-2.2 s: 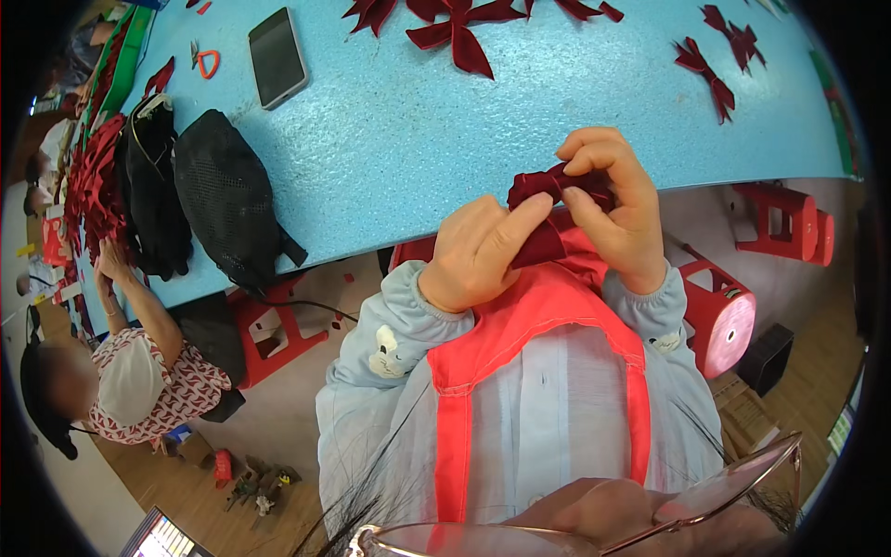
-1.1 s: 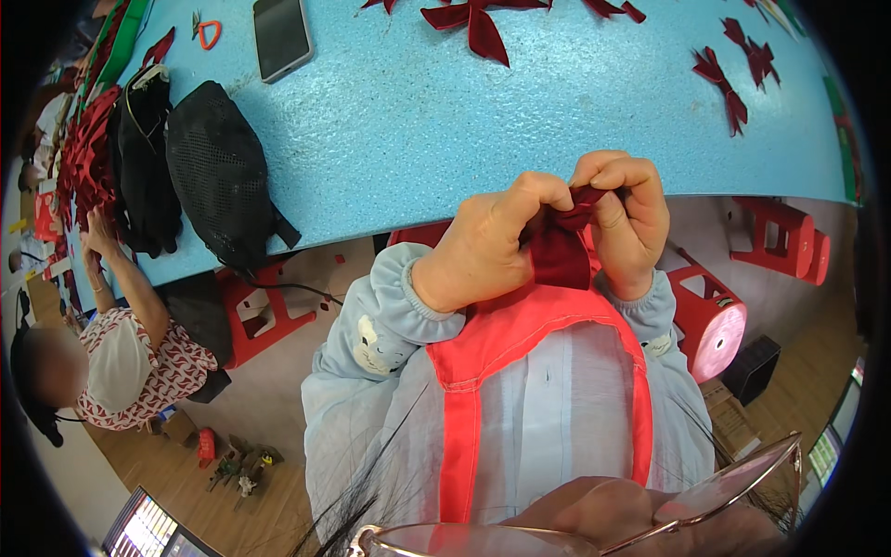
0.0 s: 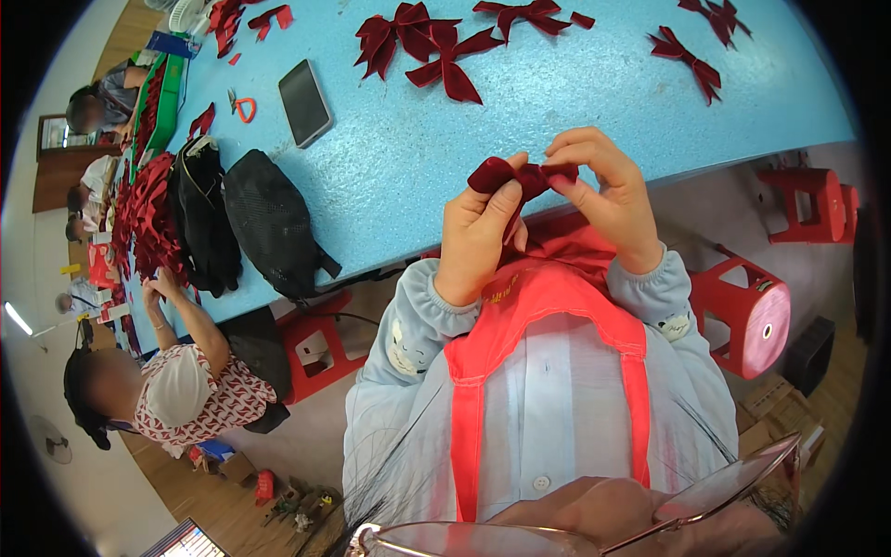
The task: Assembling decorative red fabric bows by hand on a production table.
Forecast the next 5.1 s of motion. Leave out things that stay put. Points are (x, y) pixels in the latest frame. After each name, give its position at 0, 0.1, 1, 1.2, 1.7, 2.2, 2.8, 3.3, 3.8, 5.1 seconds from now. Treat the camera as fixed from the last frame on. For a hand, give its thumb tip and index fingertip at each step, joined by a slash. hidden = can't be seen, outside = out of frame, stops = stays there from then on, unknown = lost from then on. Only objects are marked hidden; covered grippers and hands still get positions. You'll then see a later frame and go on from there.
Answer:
dark red velvet ribbon bow: (526, 178) (532, 180) (523, 166) (533, 164) (536, 168) (545, 168) (552, 178) (554, 173) (546, 156) (545, 157)
left hand: (514, 184)/(521, 157) (522, 189)/(527, 163) (517, 164)/(520, 158) (525, 169)/(526, 157) (531, 173)/(534, 161) (548, 177)/(541, 166) (541, 174)/(546, 171) (541, 172)/(547, 167) (501, 154)/(510, 153) (525, 161)/(535, 154)
right hand: (566, 171)/(560, 161) (564, 166)/(560, 171) (553, 170)/(545, 157) (557, 163)/(546, 151) (558, 165)/(548, 156) (562, 166)/(553, 153) (565, 162)/(549, 143) (571, 154)/(557, 144) (575, 148)/(570, 136) (569, 150)/(556, 137)

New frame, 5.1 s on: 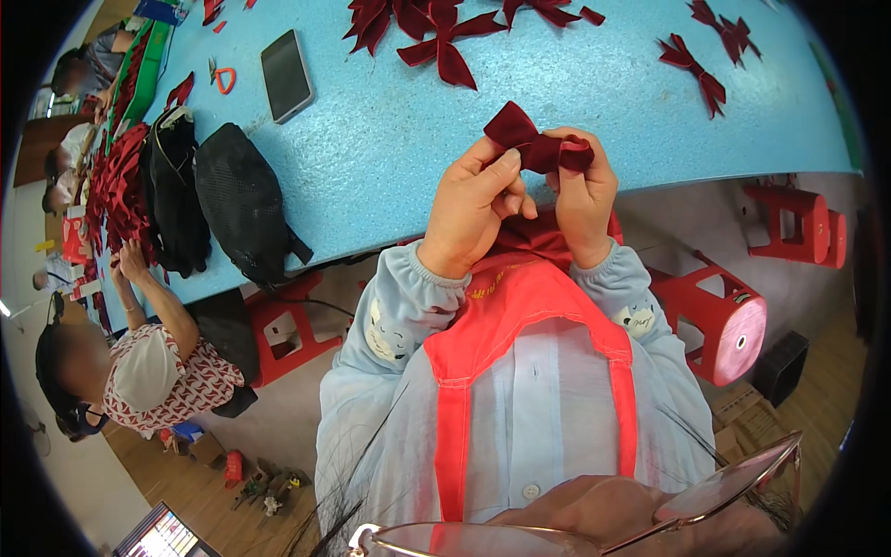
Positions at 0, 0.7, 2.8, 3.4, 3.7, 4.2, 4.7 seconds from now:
dark red velvet ribbon bow: (540, 152) (554, 152) (532, 178) (524, 176) (525, 176) (532, 168) (539, 175)
right hand: (567, 147)/(554, 132) (592, 147)/(580, 132) (573, 175)/(551, 150) (561, 170)/(541, 149) (559, 170)/(544, 148) (565, 161)/(555, 146) (565, 168)/(560, 154)

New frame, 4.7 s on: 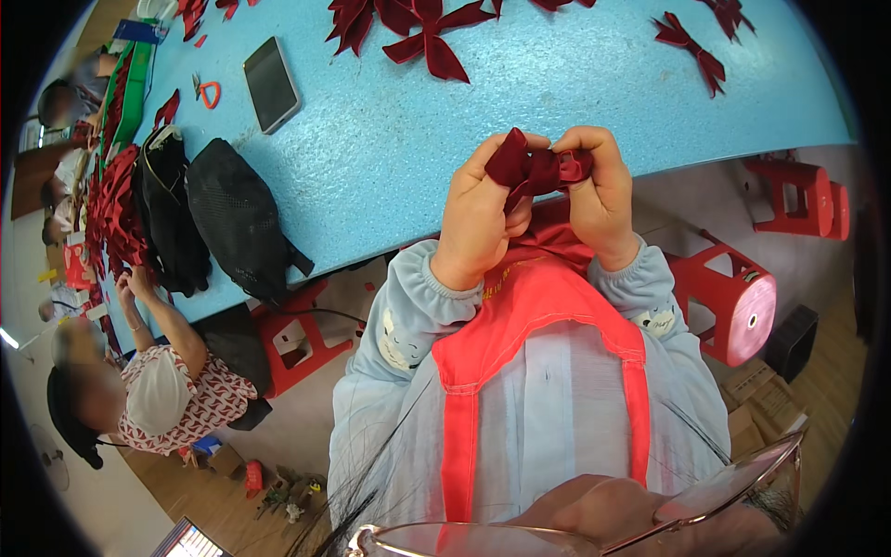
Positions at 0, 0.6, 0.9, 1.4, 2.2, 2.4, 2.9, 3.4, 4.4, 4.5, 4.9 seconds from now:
dark red velvet ribbon bow: (542, 170) (537, 175) (542, 184) (539, 174) (528, 163) (541, 166) (547, 180) (555, 191) (555, 197) (553, 195) (546, 165)
left hand: (518, 144)/(540, 144) (524, 160)/(534, 158) (521, 156)/(538, 162) (512, 147)/(530, 155) (503, 144)/(522, 144) (513, 145)/(530, 137) (541, 168)/(548, 137) (536, 181)/(558, 171) (539, 193)/(567, 173) (537, 194)/(565, 171) (526, 150)/(521, 115)
right hand: (569, 160)/(562, 146) (566, 155)/(563, 142) (575, 156)/(567, 144) (576, 147)/(556, 145) (560, 147)/(558, 116) (573, 149)/(579, 126) (574, 163)/(575, 155) (573, 165)/(578, 154) (581, 179)/(573, 167) (583, 179)/(573, 166) (577, 150)/(583, 139)

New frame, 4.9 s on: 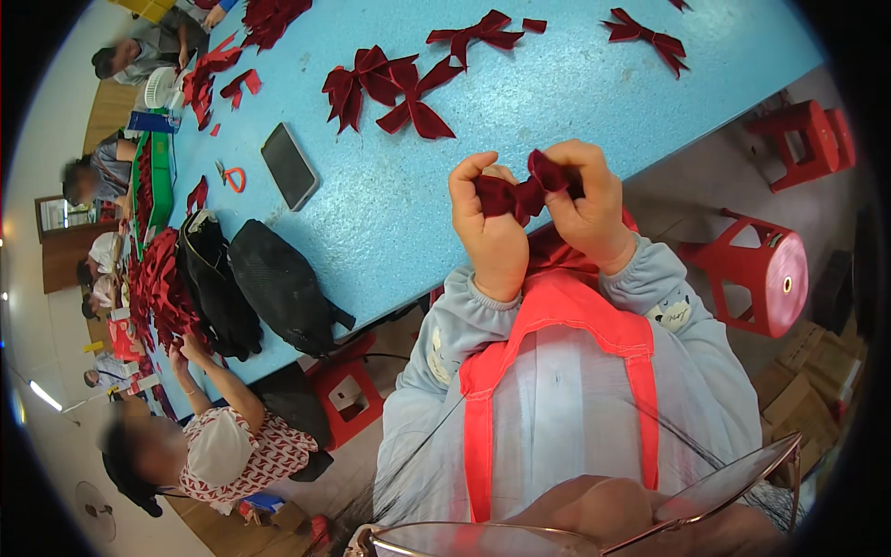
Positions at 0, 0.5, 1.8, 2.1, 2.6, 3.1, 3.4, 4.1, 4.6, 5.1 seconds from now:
dark red velvet ribbon bow: (526, 196) (551, 179) (544, 176) (545, 169) (541, 171) (538, 172) (538, 175) (538, 179) (543, 174) (527, 152)
left hand: (509, 187)/(494, 159) (518, 158)/(528, 155) (520, 168)/(521, 165) (515, 168)/(516, 162) (512, 170)/(508, 161) (501, 173)/(495, 161) (502, 177)/(496, 162) (502, 181)/(499, 166) (530, 182)/(528, 162) (504, 175)/(518, 174)
right hand: (550, 175)/(551, 164) (577, 158)/(567, 162) (571, 148)/(559, 156) (578, 146)/(566, 136) (579, 144)/(561, 124) (580, 146)/(558, 125) (580, 151)/(557, 128) (581, 155)/(559, 132) (564, 139)/(552, 129) (564, 135)/(555, 113)

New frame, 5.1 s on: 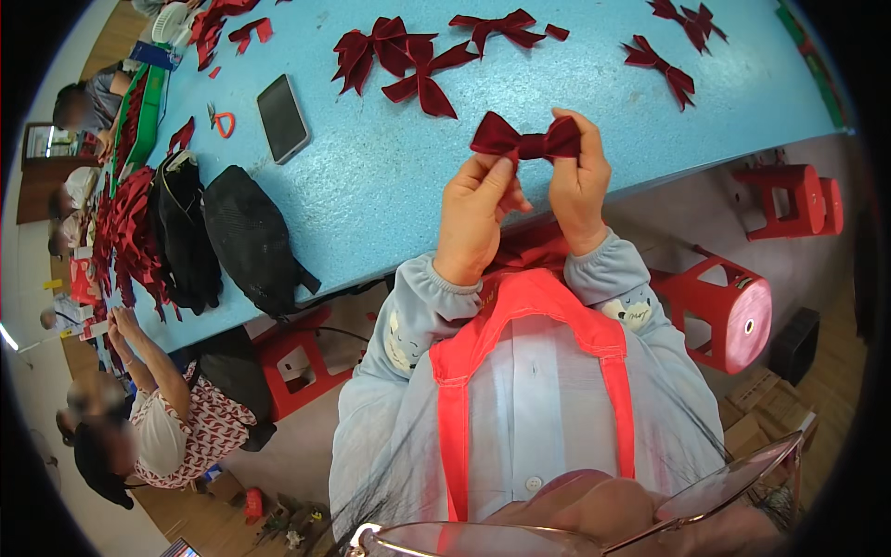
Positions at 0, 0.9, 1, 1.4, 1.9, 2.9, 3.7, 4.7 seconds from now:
dark red velvet ribbon bow: (529, 145) (507, 134) (502, 141) (503, 138) (519, 152) (516, 146) (502, 137) (516, 150)
left hand: (502, 162)/(516, 164) (476, 148)/(471, 139) (492, 155)/(485, 144) (497, 151)/(490, 150) (498, 151)/(505, 159) (507, 157)/(506, 148) (490, 141)/(497, 146) (529, 156)/(516, 135)
right hand: (568, 137)/(563, 115) (535, 131)/(522, 125) (529, 135)/(517, 126) (527, 140)/(513, 123) (527, 127)/(517, 124) (525, 129)/(517, 121) (552, 121)/(535, 89) (539, 132)/(524, 125)

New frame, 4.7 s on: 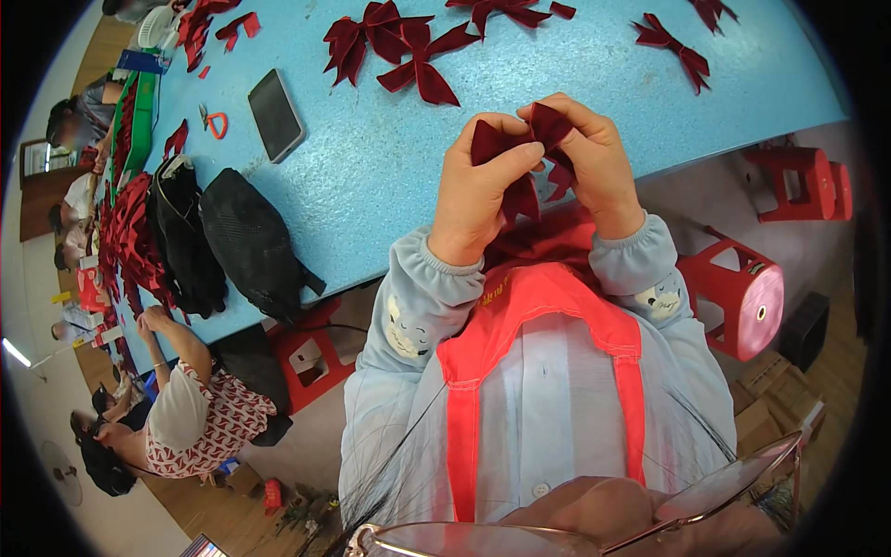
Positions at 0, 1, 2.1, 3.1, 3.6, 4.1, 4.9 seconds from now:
dark red velvet ribbon bow: (525, 142) (547, 132) (542, 158) (543, 150) (533, 147) (556, 147) (565, 152)
left hand: (540, 149)/(525, 126) (524, 154)/(530, 135) (518, 141)/(533, 140) (521, 135)/(527, 146) (504, 137)/(504, 143) (536, 139)/(541, 142) (537, 134)/(544, 141)
right hand: (550, 122)/(533, 114) (571, 103)/(559, 104) (569, 122)/(552, 123) (572, 119)/(555, 120) (567, 126)/(553, 132) (577, 114)/(564, 120) (596, 116)/(579, 116)

